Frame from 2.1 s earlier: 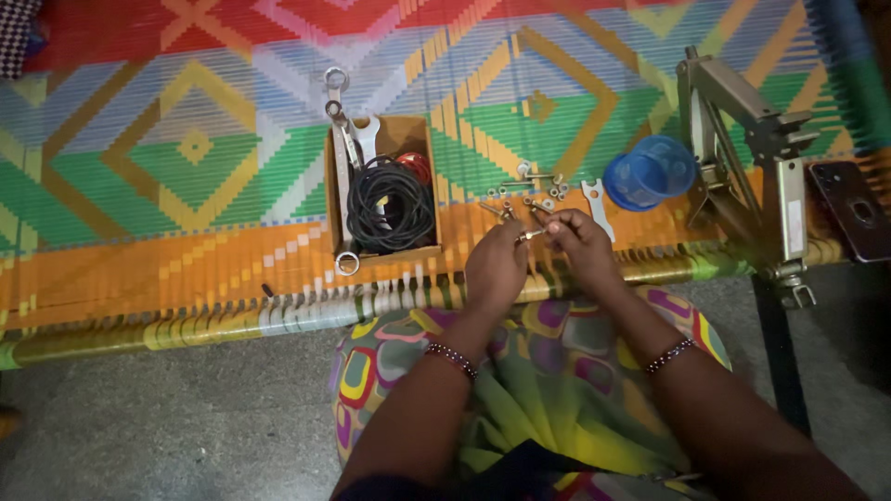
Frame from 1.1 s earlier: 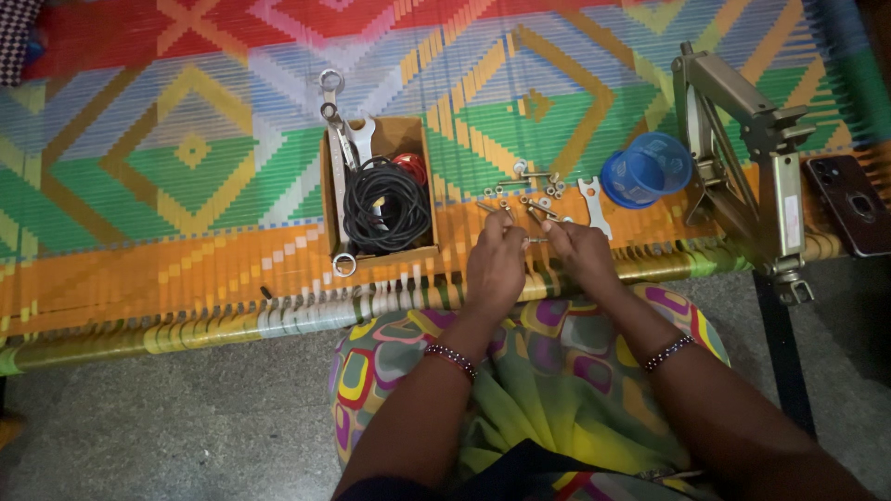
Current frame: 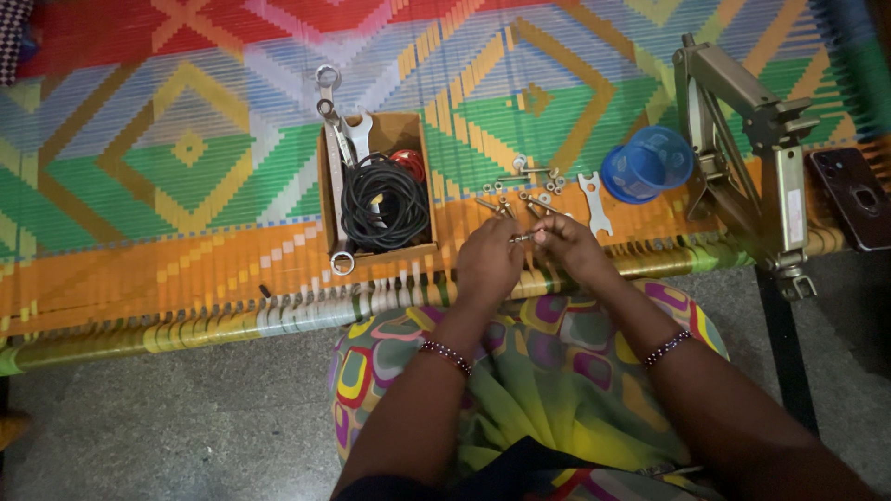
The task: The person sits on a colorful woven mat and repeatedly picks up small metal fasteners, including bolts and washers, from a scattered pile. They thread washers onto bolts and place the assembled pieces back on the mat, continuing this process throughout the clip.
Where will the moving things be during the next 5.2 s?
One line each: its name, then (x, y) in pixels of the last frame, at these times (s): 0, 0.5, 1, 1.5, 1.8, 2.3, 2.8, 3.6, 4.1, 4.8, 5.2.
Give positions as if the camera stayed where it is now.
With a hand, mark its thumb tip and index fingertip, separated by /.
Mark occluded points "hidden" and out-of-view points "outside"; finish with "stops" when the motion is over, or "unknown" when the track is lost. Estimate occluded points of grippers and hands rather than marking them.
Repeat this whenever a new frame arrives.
long steel bolt with nut: (525, 237) (523, 241) (527, 238) (518, 232) (496, 229) (493, 227) (491, 225) (484, 225) (480, 218) (502, 228) (513, 287)
left hand: (518, 245)/(516, 230) (524, 248)/(517, 233) (526, 247)/(519, 240) (517, 239)/(517, 241) (490, 226)/(494, 228) (491, 227)/(489, 220) (479, 227)/(481, 222) (474, 216)/(487, 214) (485, 220)/(484, 210) (516, 232)/(515, 217) (519, 297)/(507, 262)
right hand: (537, 234)/(534, 234) (537, 232)/(535, 235) (535, 233)/(535, 239) (533, 230)/(523, 224) (534, 231)/(528, 222) (532, 239)/(528, 234) (540, 238)/(531, 233) (516, 256)/(503, 238) (516, 253)/(513, 246) (519, 309)/(512, 280) (553, 320)/(549, 299)

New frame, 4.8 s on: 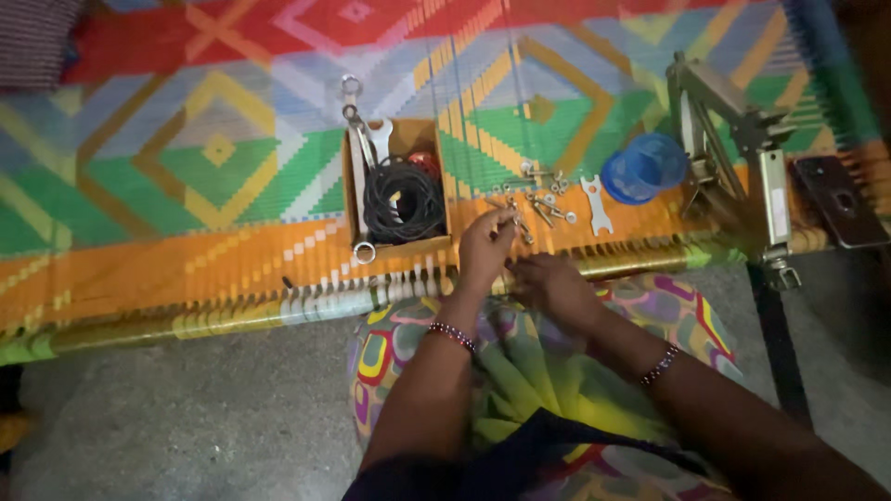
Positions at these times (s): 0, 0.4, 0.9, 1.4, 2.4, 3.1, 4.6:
long steel bolt with nut: (503, 224) (513, 271) (548, 357) (542, 369) (516, 344) (486, 313) (528, 337)
small steel nut: (528, 239) (528, 239) (528, 239) (528, 239) (528, 239) (530, 251) (540, 334)
left hand: (515, 227)/(514, 214) (518, 281)/(507, 247) (541, 366)/(534, 303) (531, 377)/(530, 318) (515, 348)/(514, 341) (489, 319)/(480, 310) (516, 348)/(512, 342)
right hand: (518, 298)/(512, 271) (549, 307)/(546, 288) (544, 366)/(544, 342) (553, 373)/(539, 355) (543, 348)/(538, 310) (528, 260)/(532, 243) (541, 342)/(537, 328)

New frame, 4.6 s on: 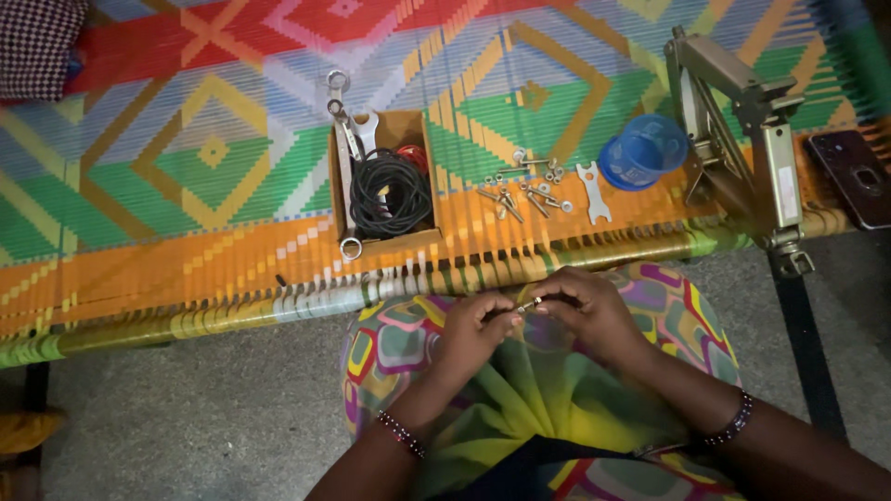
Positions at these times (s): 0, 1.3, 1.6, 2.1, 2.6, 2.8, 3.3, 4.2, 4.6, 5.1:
long steel bolt with nut: (528, 305) (527, 309) (522, 313) (521, 308) (521, 309) (521, 312) (524, 312) (531, 314) (528, 324) (532, 329)
left hand: (516, 317)/(513, 312) (512, 313)/(513, 322) (512, 314)/(518, 319) (517, 317)/(514, 301) (515, 314)/(517, 306) (511, 315)/(521, 307) (512, 316)/(516, 323) (518, 316)/(528, 328) (525, 325)/(535, 328) (529, 329)/(540, 344)

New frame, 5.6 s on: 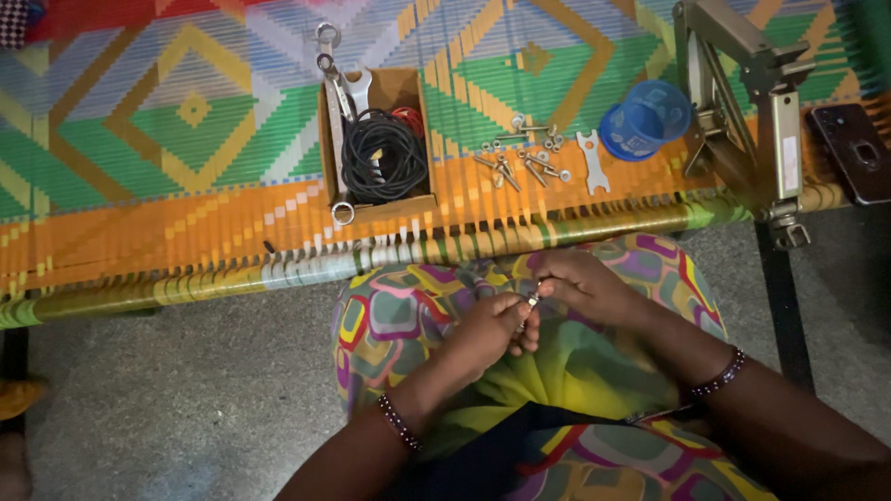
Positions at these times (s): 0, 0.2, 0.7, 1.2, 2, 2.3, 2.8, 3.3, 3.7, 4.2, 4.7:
long steel bolt with nut: (530, 306) (527, 297) (540, 292) (538, 303) (536, 304) (530, 302) (531, 302) (517, 287) (517, 285) (508, 286) (519, 288)
left hand: (525, 306)/(533, 324) (522, 302)/(536, 293) (534, 302)/(537, 312) (529, 305)/(543, 322) (526, 307)/(537, 326) (524, 305)/(534, 324) (521, 304)/(528, 330) (511, 303)/(504, 291) (497, 299)/(501, 279) (497, 286)/(509, 302) (517, 293)/(523, 299)
right hand: (540, 288)/(541, 284) (531, 287)/(546, 286) (557, 254)/(541, 256) (550, 296)/(526, 268) (553, 292)/(534, 273) (552, 277)/(535, 271) (545, 288)/(537, 284) (534, 271)/(528, 271) (534, 262)/(525, 275) (528, 299)/(510, 288) (533, 278)/(522, 278)

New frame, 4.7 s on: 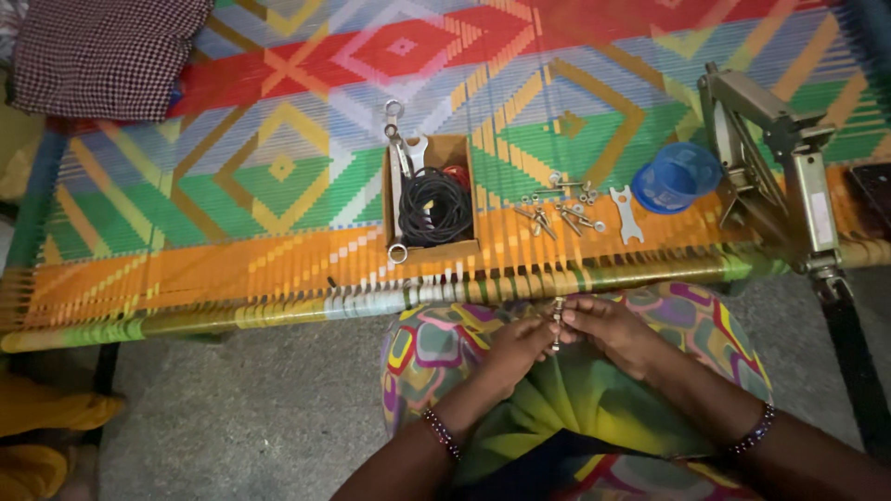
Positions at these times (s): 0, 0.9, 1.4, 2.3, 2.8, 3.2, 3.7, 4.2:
long steel bolt with nut: (557, 323) (548, 323) (562, 323) (556, 329) (560, 317) (670, 183) hidden hidden
blue plastic container: (677, 177) (677, 177) (677, 177) (677, 177) (677, 177) (677, 177) (665, 192) (660, 199)
left hand: (554, 327)/(560, 335) (554, 332)/(559, 335) (559, 331)/(561, 335) (552, 330)/(564, 329) (552, 323)/(561, 320) (537, 282)/(543, 281) (524, 278)/(530, 275) (527, 279)/(534, 279)
right hand: (570, 313)/(560, 313) (565, 318)/(544, 315) (564, 331)/(550, 316) (559, 332)/(546, 330) (561, 317)/(558, 321) (664, 191)/(662, 185) (657, 207)/(660, 203) (658, 205)/(656, 201)

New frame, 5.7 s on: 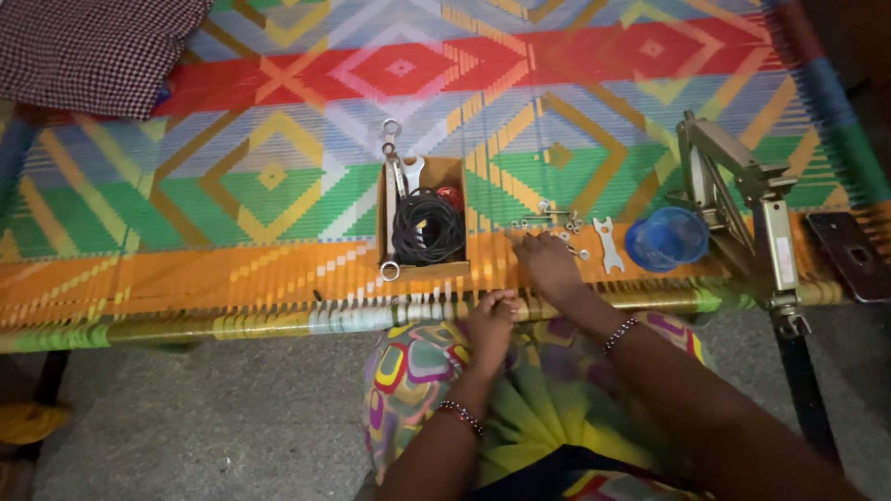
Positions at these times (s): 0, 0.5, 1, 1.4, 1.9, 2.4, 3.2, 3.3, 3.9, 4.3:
short steel bolt: hidden (533, 302) (514, 289) (513, 293) (503, 284) (512, 287) (518, 294) (523, 292) (527, 292) (531, 297)
flat steel washer: (583, 255) (583, 255) (583, 255) (583, 255) (583, 255) (586, 252) (590, 247) (589, 247) (563, 268) (533, 285)
left hand: (510, 296)/(513, 292) (536, 305)/(533, 294) (517, 293)/(512, 291) (518, 293)/(510, 295) (507, 287)/(508, 278) (514, 288)/(516, 286) (523, 292)/(519, 289) (524, 295)/(522, 290) (530, 295)/(531, 290) (534, 297)/(534, 292)
right hand: (530, 265)/(520, 253) (544, 303)/(543, 294) (531, 331)/(529, 302) (528, 330)/(527, 296) (543, 282)/(536, 267) (547, 268)/(531, 242) (593, 251)/(587, 248) (594, 252)/(588, 249) (565, 267)/(563, 259) (543, 290)/(532, 277)

